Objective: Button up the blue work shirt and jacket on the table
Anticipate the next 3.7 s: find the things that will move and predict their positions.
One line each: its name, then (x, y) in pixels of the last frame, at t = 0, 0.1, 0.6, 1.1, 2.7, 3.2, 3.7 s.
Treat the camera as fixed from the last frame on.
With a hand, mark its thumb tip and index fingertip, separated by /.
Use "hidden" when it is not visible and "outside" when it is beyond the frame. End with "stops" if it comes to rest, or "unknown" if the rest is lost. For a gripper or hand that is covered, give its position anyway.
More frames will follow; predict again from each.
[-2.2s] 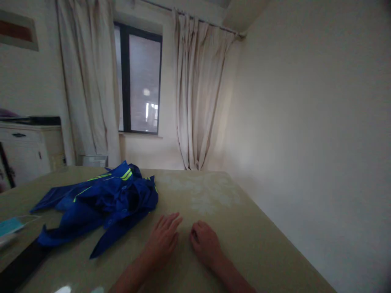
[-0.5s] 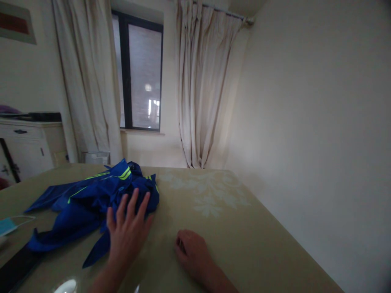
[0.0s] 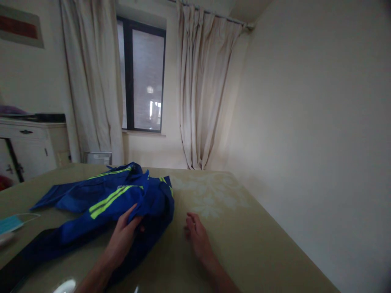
blue short-sleeved work shirt with neon stripes: (134, 208) (163, 228) (175, 265) (179, 287) (203, 211) (189, 239) (186, 261)
left hand: (143, 214)/(144, 207) (147, 237)/(158, 220) (173, 238)/(175, 218) (153, 230)/(163, 213) (171, 176)/(169, 166) unknown
right hand: (188, 218)/(185, 217) (197, 210)/(190, 207) (187, 231)/(185, 211) (207, 223)/(205, 213) (231, 191)/(229, 189) (232, 257)/(227, 238) (238, 278)/(224, 260)

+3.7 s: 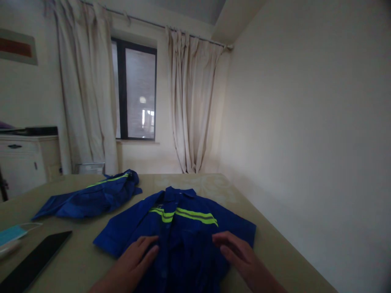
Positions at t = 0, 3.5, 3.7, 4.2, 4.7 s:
blue short-sleeved work shirt with neon stripes: (182, 238) (177, 227) (177, 224) (181, 207) (181, 205)
left hand: (151, 251)/(155, 237) (139, 280)/(149, 259) (170, 262)/(169, 237) (174, 226)/(177, 214) (177, 238)/(177, 221)
right hand: (222, 247)/(213, 240) (202, 246)/(202, 229) (189, 240)/(193, 220) (190, 209)/(193, 200) (194, 203)/(193, 204)

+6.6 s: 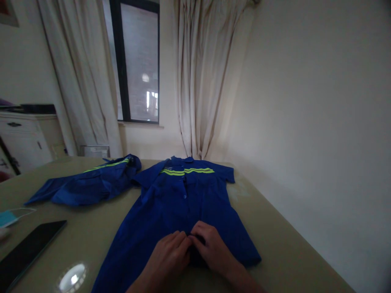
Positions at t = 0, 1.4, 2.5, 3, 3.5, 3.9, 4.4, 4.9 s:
left hand: (182, 249)/(191, 248) (185, 249)/(195, 251) (187, 241)/(188, 242) (185, 247)/(186, 253) (183, 238)/(190, 235) (188, 238)/(190, 233) (186, 227)/(193, 220) (186, 238)/(189, 234)
right hand: (190, 236)/(192, 244) (194, 248)/(196, 248) (190, 233)/(193, 240) (188, 239)/(193, 234) (196, 242)/(192, 228) (201, 232)/(197, 229) (200, 232)/(198, 223) (201, 237)/(195, 235)

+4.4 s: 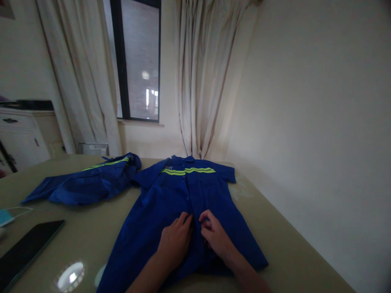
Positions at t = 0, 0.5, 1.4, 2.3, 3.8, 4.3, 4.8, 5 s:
blue short-sleeved work shirt with neon stripes: (188, 201) (189, 206) (189, 209) (189, 208) (190, 209) (186, 217) (185, 223) (187, 221)
left hand: (187, 227)/(194, 219) (187, 238)/(190, 234) (190, 230)/(195, 231) (191, 226)/(196, 230) (185, 221)/(190, 222) (180, 247)/(184, 225) (179, 221)/(182, 219) (181, 224)/(183, 224)
right hand: (202, 231)/(200, 223) (202, 237)/(196, 234) (203, 230)/(200, 223) (195, 228)/(196, 228) (197, 221)/(196, 220) (187, 220)/(192, 218) (191, 228)/(191, 223) (193, 221)/(192, 223)

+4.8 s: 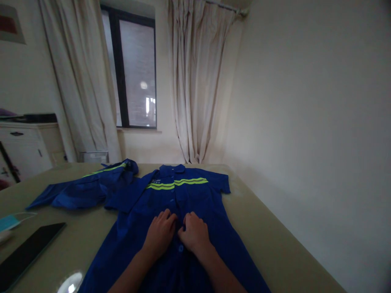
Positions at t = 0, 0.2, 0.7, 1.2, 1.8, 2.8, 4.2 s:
left hand: (172, 221)/(176, 220) (174, 224)/(177, 224) (173, 222)/(179, 222) (173, 218)/(177, 219) (174, 217)/(177, 219) (174, 217)/(176, 218) (177, 214)/(178, 217)
right hand: (184, 227)/(184, 223) (186, 220)/(185, 222) (177, 224)/(178, 217) (183, 222)/(178, 215) (179, 217)/(177, 217) (183, 218)/(181, 214) (180, 218)/(178, 219)

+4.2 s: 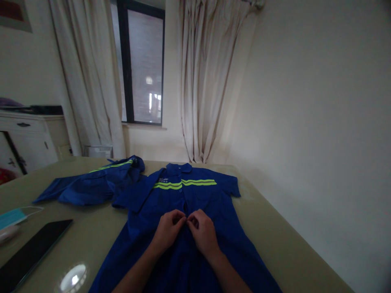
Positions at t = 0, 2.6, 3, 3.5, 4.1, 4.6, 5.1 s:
blue short-sleeved work shirt with neon stripes: (186, 224) (189, 242) (185, 229) (189, 232) (189, 233) stops
left hand: (187, 217)/(187, 220) (173, 272)/(182, 264) (186, 255)/(186, 232) (183, 220)/(184, 219) (183, 223)/(192, 208) (185, 222)/(194, 217) (184, 223)/(189, 222)
right hand: (190, 221)/(187, 222) (208, 240)/(208, 235) (192, 216)/(189, 207) (193, 214)/(193, 210) (194, 214)/(194, 212) (196, 216)/(198, 213) (191, 219)/(191, 220)

